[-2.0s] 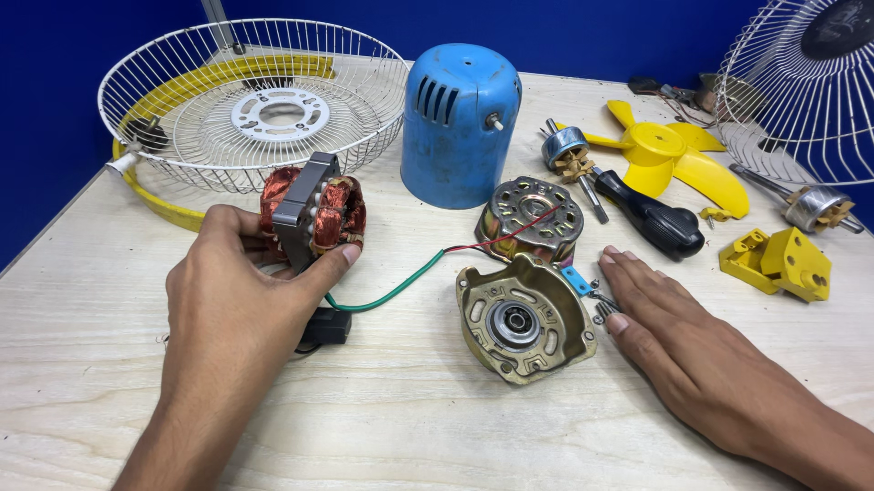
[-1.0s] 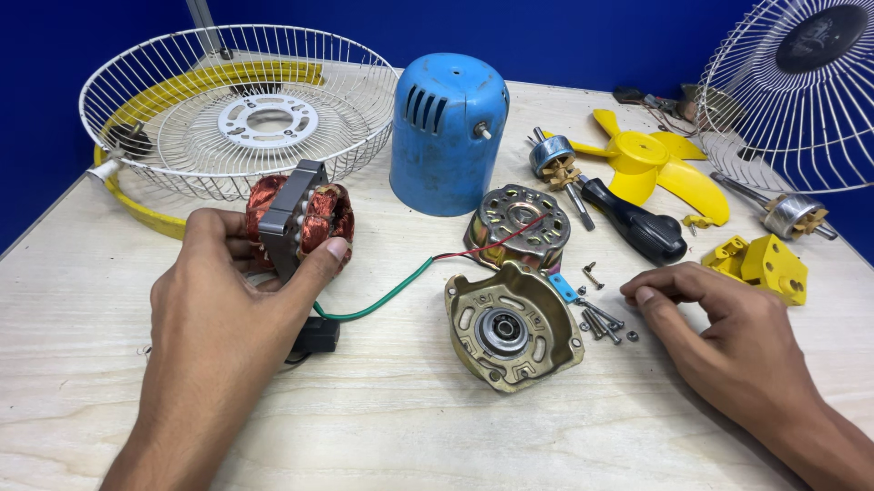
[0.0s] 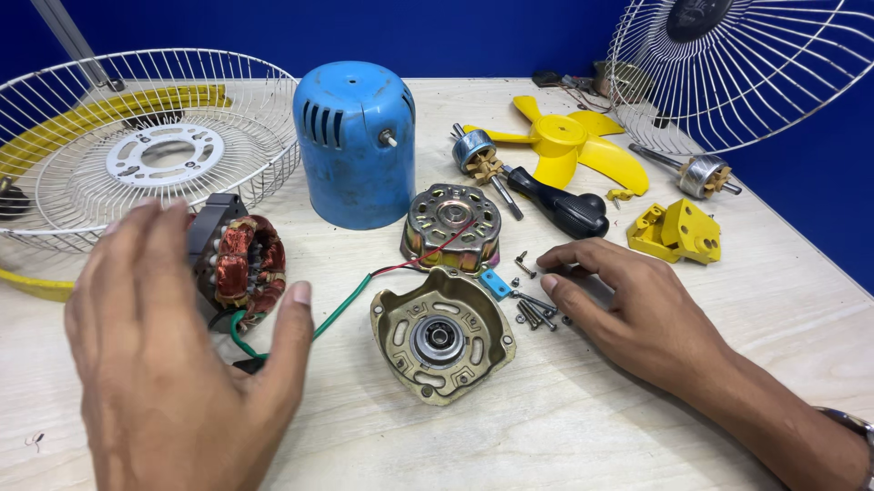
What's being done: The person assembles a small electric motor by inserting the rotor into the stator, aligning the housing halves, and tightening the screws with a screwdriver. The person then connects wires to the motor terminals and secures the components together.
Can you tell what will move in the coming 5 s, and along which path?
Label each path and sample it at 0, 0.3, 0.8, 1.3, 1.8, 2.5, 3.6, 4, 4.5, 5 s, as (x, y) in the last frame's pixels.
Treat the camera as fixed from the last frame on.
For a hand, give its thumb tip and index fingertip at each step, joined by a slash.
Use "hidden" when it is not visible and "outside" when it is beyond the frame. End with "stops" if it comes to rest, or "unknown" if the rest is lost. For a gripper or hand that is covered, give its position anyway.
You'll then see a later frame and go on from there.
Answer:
brass motor end housing with bearing: (441, 334) (441, 334) (452, 332) (441, 331) (420, 337) (416, 338) (401, 318) stops
rotor with shaft and tan fins: (478, 155) (478, 155) (478, 155) (478, 155) (478, 155) (474, 158) (492, 223) (469, 251) (443, 256) (441, 254)
left hand: (295, 298)/(182, 216) (448, 379)/(380, 264) (450, 421)/(411, 322) (439, 420)/(387, 338) (425, 419)/(367, 345) (420, 417)/(362, 279) (394, 406)/(319, 243) (393, 400)/(317, 234) (387, 400)/(315, 229) (392, 399)/(308, 236)
right hand: (542, 285)/(545, 269) (539, 277)/(538, 259) (530, 301)/(533, 265) (546, 289)/(543, 252) (533, 273)/(522, 247) (487, 194)/(510, 188) (552, 197)/(540, 197) (526, 218)/(527, 219) (478, 219)/(492, 213) (468, 209)/(478, 216)

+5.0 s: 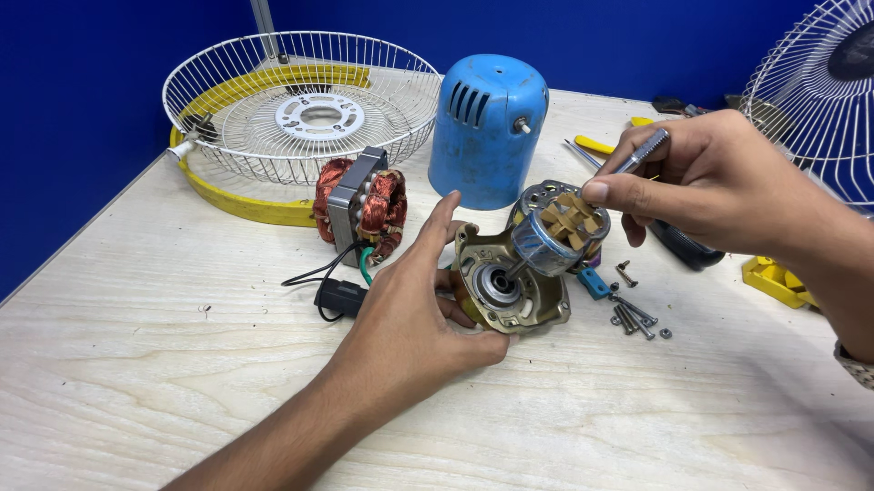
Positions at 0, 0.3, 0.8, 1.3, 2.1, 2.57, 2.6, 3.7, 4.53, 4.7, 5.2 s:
brass motor end housing with bearing: (508, 281) (507, 283) (508, 287) (495, 280) (492, 278) (490, 273) (490, 273) (485, 280) (487, 282) (487, 279) (482, 276)
rotor with shaft and tan fins: (559, 233) (551, 237) (541, 245) (536, 236) (525, 253) (535, 245) (535, 245) (517, 253) (500, 255) stops
left hand: (497, 348)/(444, 196) (498, 349)/(440, 201) (497, 345)/(427, 194) (503, 340)/(421, 182) (517, 343)/(438, 171) (516, 343)/(440, 173) (517, 344)/(439, 173) (527, 341)/(450, 193) (520, 321)/(468, 220) (517, 320)/(464, 223) (510, 320)/(452, 218)
right hand: (595, 194)/(599, 206) (595, 201)/(594, 208) (574, 212)/(590, 210) (563, 253)/(563, 200) (542, 289)/(525, 242) (552, 283)/(526, 224) (550, 280)/(525, 224) (517, 291)/(509, 219) (533, 265)/(543, 243) (529, 267)/(495, 204) (516, 269)/(486, 199)

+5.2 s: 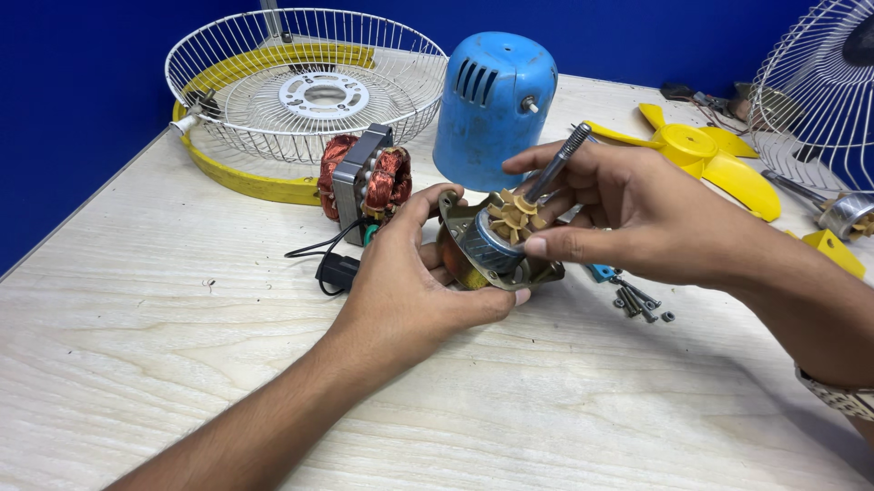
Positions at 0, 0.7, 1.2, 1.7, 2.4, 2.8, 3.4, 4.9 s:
copper-wound stator with wires: (365, 180) (365, 180) (365, 180) (365, 180) (365, 180) (365, 180) (365, 180) (355, 160)
brass motor end housing with bearing: (485, 256) (491, 255) (489, 253) (483, 248) (481, 253) (483, 253) hidden (379, 273)
rotor with shaft and tan fins: (501, 230) (506, 235) (502, 234) (507, 229) (503, 231) (507, 232) (507, 234) (387, 247)
left hand: (512, 300)/(455, 197) (509, 306)/(455, 184) (508, 304)/(455, 179) stops
right hand: (521, 247)/(490, 176) (517, 245)/(557, 245) (512, 242)/(548, 241) (538, 228)/(553, 225) (547, 213)/(542, 210) (548, 210)/(554, 214) (548, 201)/(551, 200) (395, 193)/(405, 143)

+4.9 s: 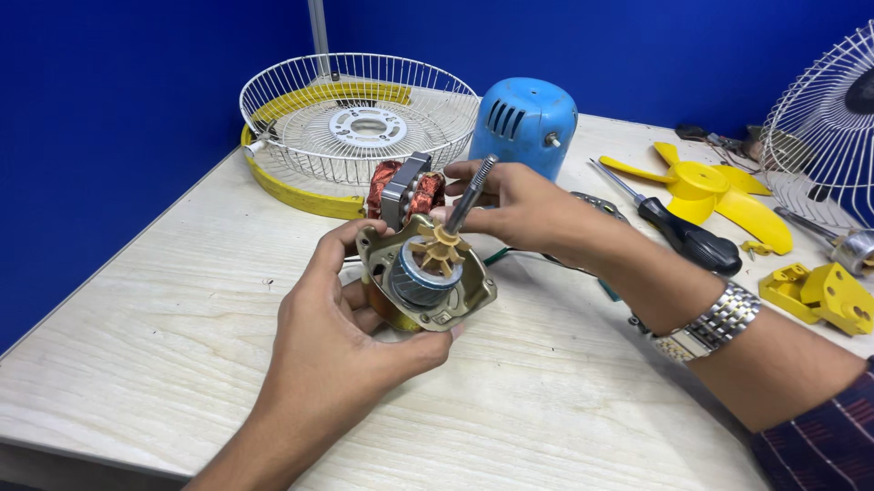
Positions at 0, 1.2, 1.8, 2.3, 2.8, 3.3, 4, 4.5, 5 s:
copper-wound stator with wires: (407, 192) (518, 158) (547, 148) (559, 136) (532, 135) (483, 191) (456, 213) stops
brass motor end housing with bearing: (422, 286) (368, 252) (414, 255) (410, 253) (414, 236) (419, 242) (415, 245) (407, 245) (401, 249)
rotor with shaft and tan fins: (430, 265) (376, 225) (420, 217) (428, 224) (438, 213) (445, 224) (468, 204) (459, 204) (459, 214)
left hand: (445, 339)/(386, 232) (394, 283)/(323, 201) (373, 245)/(398, 231) (373, 209)/(446, 245) (382, 177)/(450, 235) (389, 171)/(470, 228) (388, 175)/(460, 225) (378, 172)/(450, 224) (380, 173)/(458, 223)
right hand: (436, 221)/(444, 180) (552, 153)/(507, 137) (598, 89)/(524, 147) (586, 120)/(556, 83) (547, 154)/(551, 59) (492, 221)/(506, 100) (459, 267)/(486, 130) (451, 266)/(446, 163) (452, 280)/(444, 160)

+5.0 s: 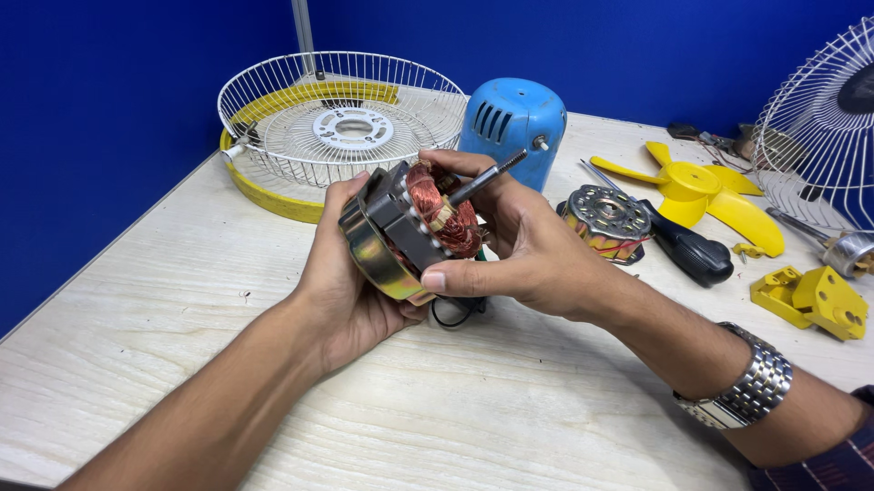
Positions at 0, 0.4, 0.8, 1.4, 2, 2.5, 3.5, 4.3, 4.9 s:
copper-wound stator with wires: (427, 218) (426, 222) (434, 219) (429, 225) (431, 224) (432, 223) (435, 236) (430, 230) (422, 221)
brass motor end housing with bearing: (381, 251) (379, 252) (390, 255) (401, 280) (403, 282) (404, 277) (416, 281) (404, 277) (400, 270)
left hand: (356, 172)/(441, 222) (354, 175)/(437, 217) (364, 173)/(448, 210) (370, 170)/(431, 203) (399, 190)/(434, 197) (416, 206)/(441, 213) (424, 210)/(440, 226) (423, 217)/(430, 225) (413, 208)/(420, 230)
right hand: (433, 284)/(424, 156) (429, 286)/(427, 159) (442, 283)/(434, 164) (437, 287)/(439, 185) (437, 288)/(446, 171) (440, 287)/(437, 162) (463, 207)/(449, 191) (457, 211)/(446, 199) (607, 177)/(602, 150)

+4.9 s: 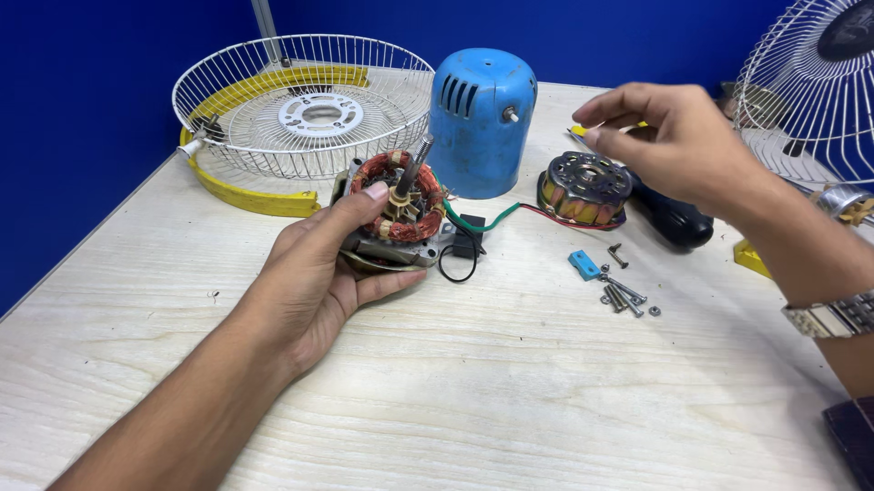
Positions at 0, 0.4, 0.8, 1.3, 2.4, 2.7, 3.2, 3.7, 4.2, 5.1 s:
copper-wound stator with wires: (395, 205) (405, 205) (401, 202) (398, 202) (402, 248) (401, 244) (376, 246) hidden hidden hidden
brass motor end housing with bearing: (376, 258) (385, 259) (383, 257) (380, 257) (389, 265) (385, 264) (377, 261) (363, 257) (363, 256) (344, 200)
rotor with shaft and tan fins: (399, 202) (408, 200) (404, 197) (401, 196) (453, 141) (451, 145) (437, 168) (432, 183) (432, 187) (441, 198)
perforated metal motor end cover: (584, 190) (590, 188) (601, 147) (709, 54) (401, 165) (396, 168) (390, 183) (385, 204) (388, 214) (405, 197)
left hand: (382, 192)/(396, 214) (381, 180)/(406, 205) (375, 176)/(396, 199) (373, 180)/(389, 201) (385, 193)/(382, 205) (362, 186)/(415, 196) (345, 196)/(411, 195) (312, 173)/(405, 194) (324, 173)/(408, 192) (417, 221)/(369, 185)
right hand: (588, 145)/(581, 116) (591, 225)/(588, 143) (604, 182)/(620, 115) outside/(674, 33) (420, 236)/(463, 93) (414, 237)/(467, 103) (408, 258)/(454, 124) (403, 271)/(446, 150) (412, 280)/(444, 138) (427, 292)/(435, 143)

